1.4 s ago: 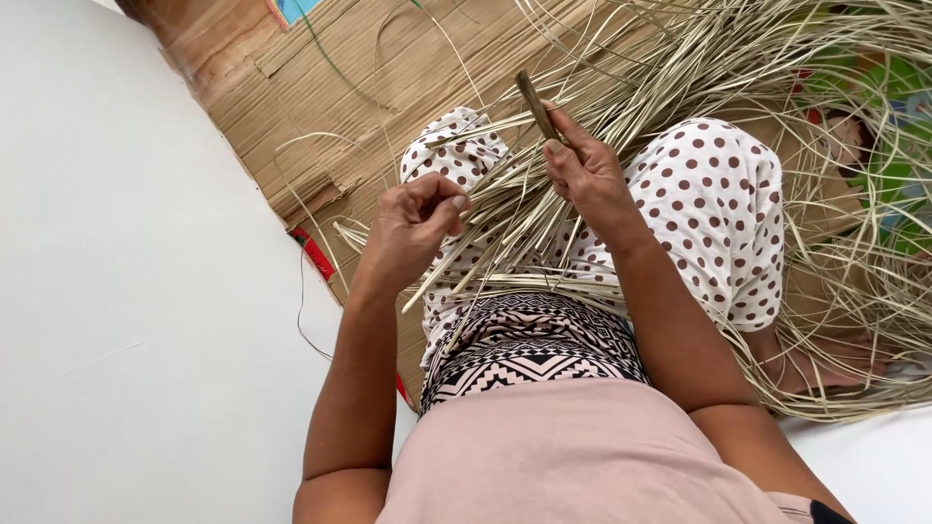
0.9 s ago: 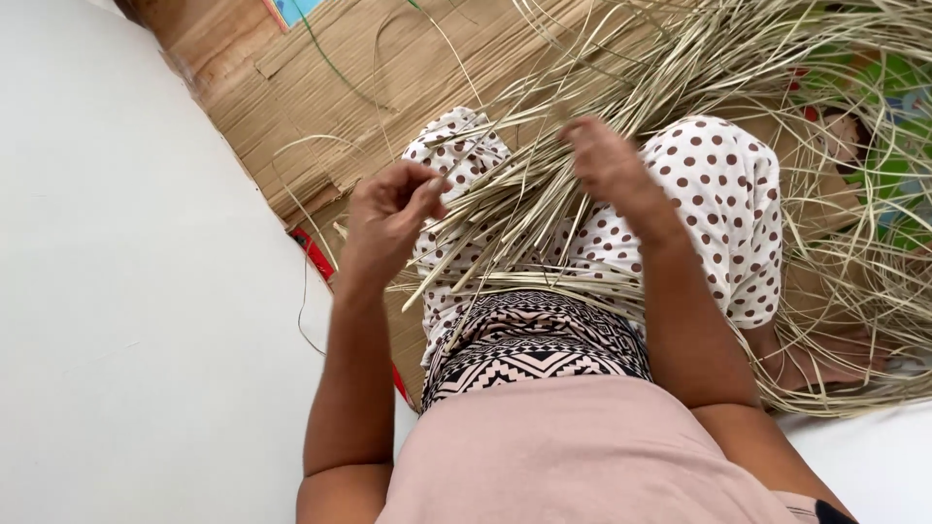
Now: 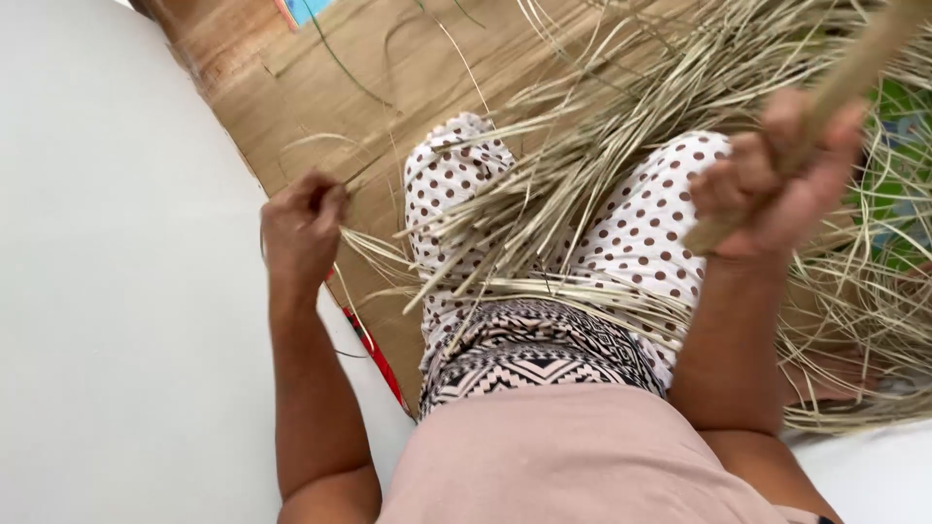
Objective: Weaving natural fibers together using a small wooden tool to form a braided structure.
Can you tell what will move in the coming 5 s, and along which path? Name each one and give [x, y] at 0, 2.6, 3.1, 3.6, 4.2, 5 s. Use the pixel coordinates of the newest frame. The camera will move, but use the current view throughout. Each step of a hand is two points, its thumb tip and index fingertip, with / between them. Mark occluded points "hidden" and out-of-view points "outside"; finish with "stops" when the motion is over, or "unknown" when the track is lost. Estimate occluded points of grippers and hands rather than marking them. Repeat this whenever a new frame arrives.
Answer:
flat wooden scraping stick: [808, 128] hidden hidden hidden [522, 88] [664, 92]
long pale fiber strip: [408, 128] [279, 120] [341, 243] [292, 105] [435, 86] [456, 76]
left hand: [339, 194]/[347, 198] [224, 118]/[205, 107] [401, 234]/[389, 237] [305, 110]/[310, 111] [441, 117]/[437, 109] [457, 125]/[435, 87]
right hand: [862, 112]/[801, 155] [876, 75]/[866, 79] unknown

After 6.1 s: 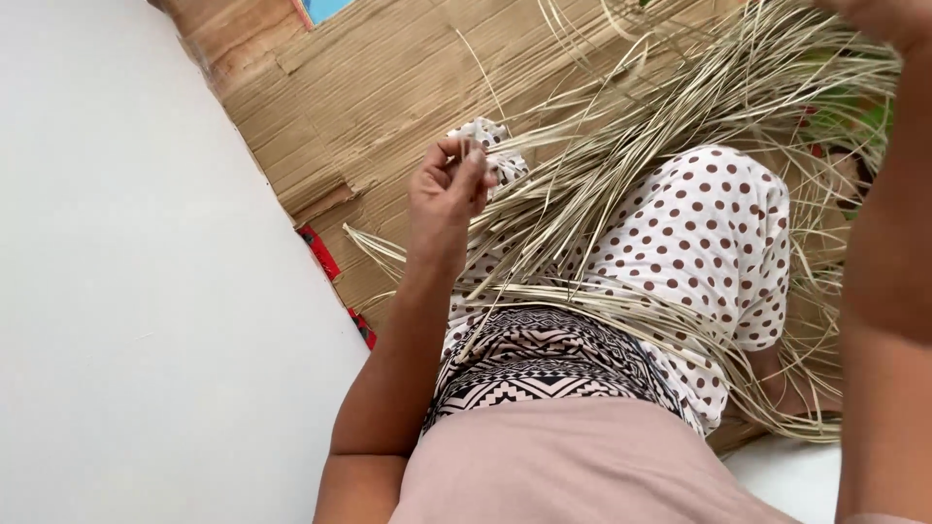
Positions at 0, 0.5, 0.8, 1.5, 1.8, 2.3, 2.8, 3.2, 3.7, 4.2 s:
flat wooden scraping stick: hidden [539, 168] [541, 187] [593, 195] [570, 205] [628, 183] [536, 184] [533, 196] [549, 213] [542, 212]
long pale fiber strip: [539, 109] [499, 133] [513, 155] [505, 145] [492, 173] [490, 171] [528, 169] [526, 178] stops
left hand: [480, 159]/[480, 154] [515, 159]/[511, 154] [513, 178]/[519, 189] [467, 208]/[470, 218] [429, 206]/[431, 221] [361, 199]/[366, 204] [513, 179]/[516, 172] [520, 187]/[527, 189] [506, 196]/[512, 201] [514, 194]/[520, 202]

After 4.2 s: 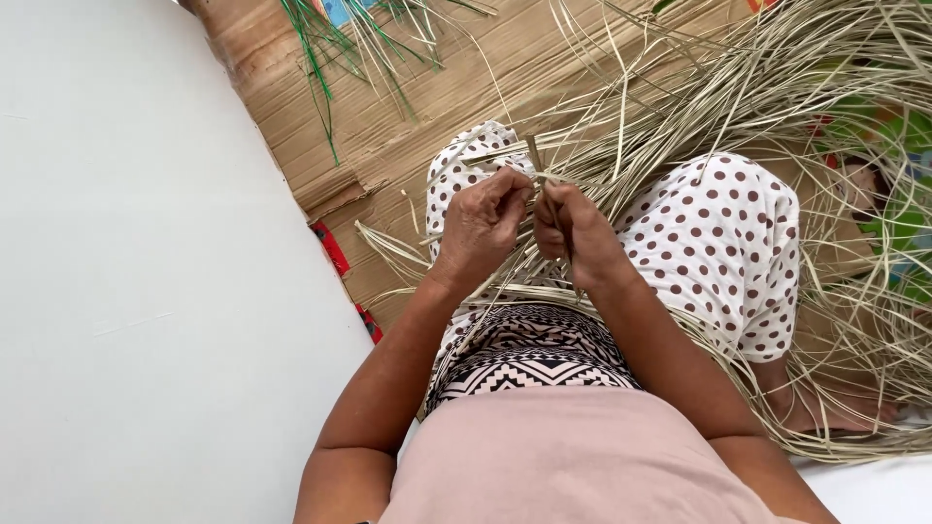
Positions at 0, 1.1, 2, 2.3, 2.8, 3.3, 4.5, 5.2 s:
flat wooden scraping stick: [555, 213] [594, 200] [618, 130] [583, 170] [563, 209] [617, 186] [586, 178] [604, 217]
long pale fiber strip: [537, 178] [562, 184] [503, 126] [545, 137] [531, 142] [528, 148] [571, 186] [564, 188]
left hand: [527, 193]/[533, 201] [540, 214]/[552, 218] [502, 143]/[511, 133] [542, 150]/[549, 138] [534, 133]/[535, 122] [538, 142]/[545, 139] [561, 196]/[569, 194] [521, 207]/[532, 209]
right hand: [553, 182]/[556, 220] [601, 159]/[575, 175] [576, 134]/[560, 128] [548, 169]/[536, 167] [537, 203]/[533, 216] [583, 195]/[566, 174] [583, 174]/[594, 214] [606, 173]/[606, 214]

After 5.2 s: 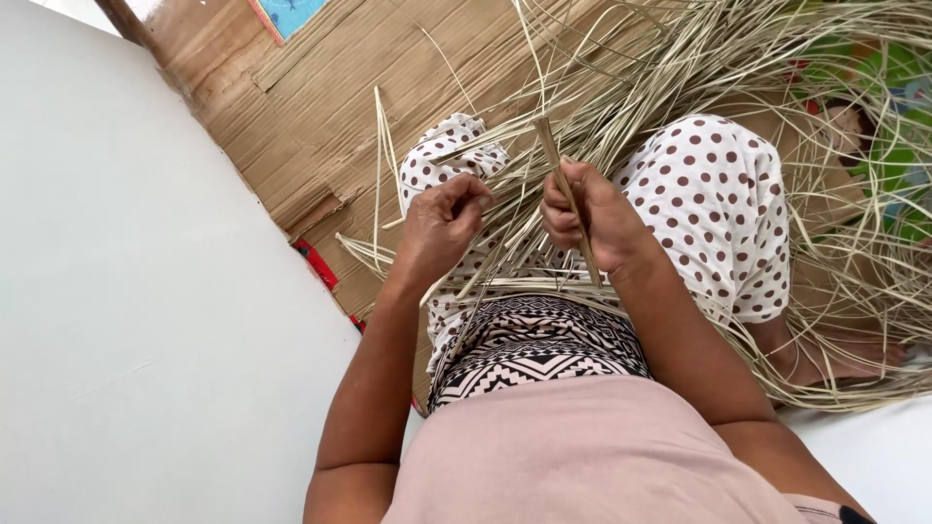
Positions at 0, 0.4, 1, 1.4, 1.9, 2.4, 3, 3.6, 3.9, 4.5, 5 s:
flat wooden scraping stick: [569, 201] [557, 184] [544, 218] [556, 186] [556, 211] [540, 179] [559, 183] [568, 201] [522, 183] [540, 175] [558, 210]
long pale fiber strip: [524, 178] [543, 172] [523, 188] [542, 174] [525, 191] [533, 182] [544, 172] [520, 193] [514, 188] [529, 177] [508, 198]
left hand: [484, 203]/[496, 204] [484, 212]/[489, 193] [508, 200]/[514, 204] [492, 211]/[501, 202] [504, 208]/[510, 211] [526, 192]/[533, 192] [493, 209]/[495, 202] [478, 212]/[487, 219] [508, 195]/[514, 201] [502, 205]/[507, 190] [463, 221]/[468, 226]
right hand: [565, 157]/[571, 197] [557, 169]/[561, 206] [537, 178]/[547, 215] [552, 171]/[564, 204] [549, 174]/[557, 210] [540, 172]/[542, 207] [552, 169]/[557, 202] [569, 163]/[570, 199] [518, 182]/[523, 218] [542, 175]/[546, 205] [555, 173]/[554, 206]

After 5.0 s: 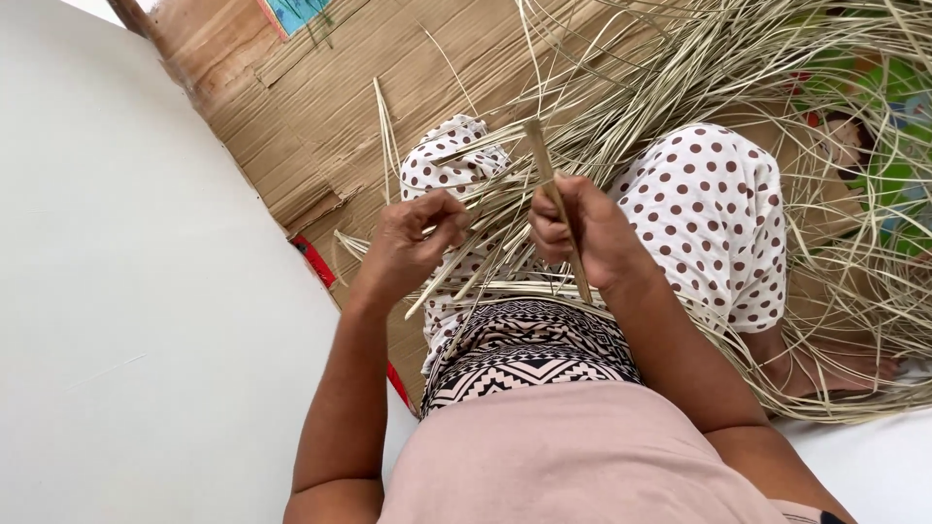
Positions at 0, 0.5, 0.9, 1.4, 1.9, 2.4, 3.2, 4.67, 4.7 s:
flat wooden scraping stick: [559, 211] [533, 203] [554, 174] [574, 199] [536, 201] [588, 191] [608, 215] [578, 183] [569, 184]
long pale fiber strip: [510, 199] [522, 193] [541, 174] [513, 191] [523, 199] [488, 180] [489, 181] [501, 183] [499, 182]
left hand: [465, 222]/[470, 227] [509, 200]/[513, 209] [489, 206]/[496, 191] [462, 213]/[468, 220] [512, 206]/[517, 212] [392, 205]/[395, 212] [428, 190]/[437, 191] [472, 215]/[487, 207] [479, 216]/[492, 210]
right hand: [557, 174]/[555, 207] [535, 189]/[536, 220] [556, 175]/[548, 198] [572, 166]/[570, 200] [539, 192]/[536, 217] [591, 151]/[584, 187] [587, 188]/[558, 181] [545, 197]/[529, 180] [540, 196]/[527, 185]

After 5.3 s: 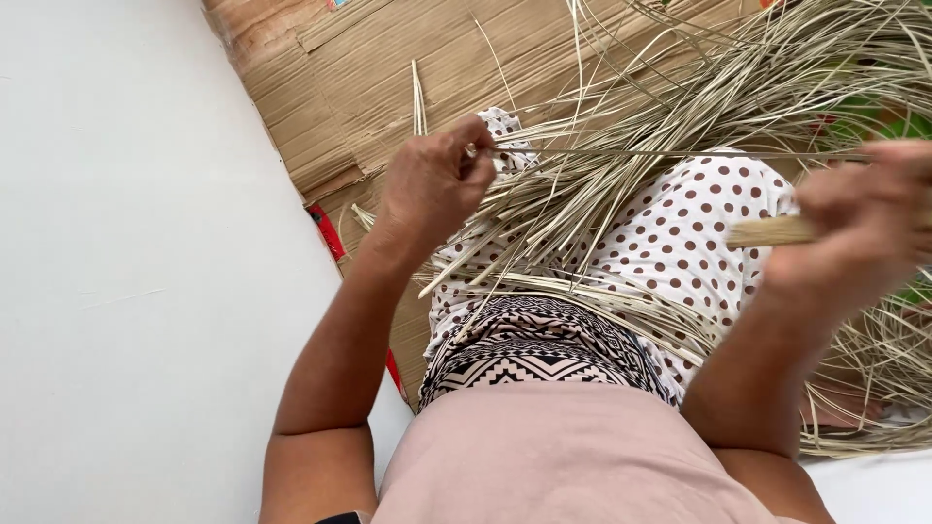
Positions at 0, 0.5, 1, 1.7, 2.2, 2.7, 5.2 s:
flat wooden scraping stick: [859, 226] hidden hidden [805, 114] [833, 124] [849, 116] hidden
long pale fiber strip: [670, 153] [651, 142] outside [798, 128] [834, 127] [853, 97] hidden
left hand: [476, 155]/[481, 158] [373, 108]/[379, 110] [326, 14]/[333, 13] [388, 127]/[426, 75] [416, 181]/[418, 136] [411, 186]/[437, 137] [467, 135]/[473, 144]

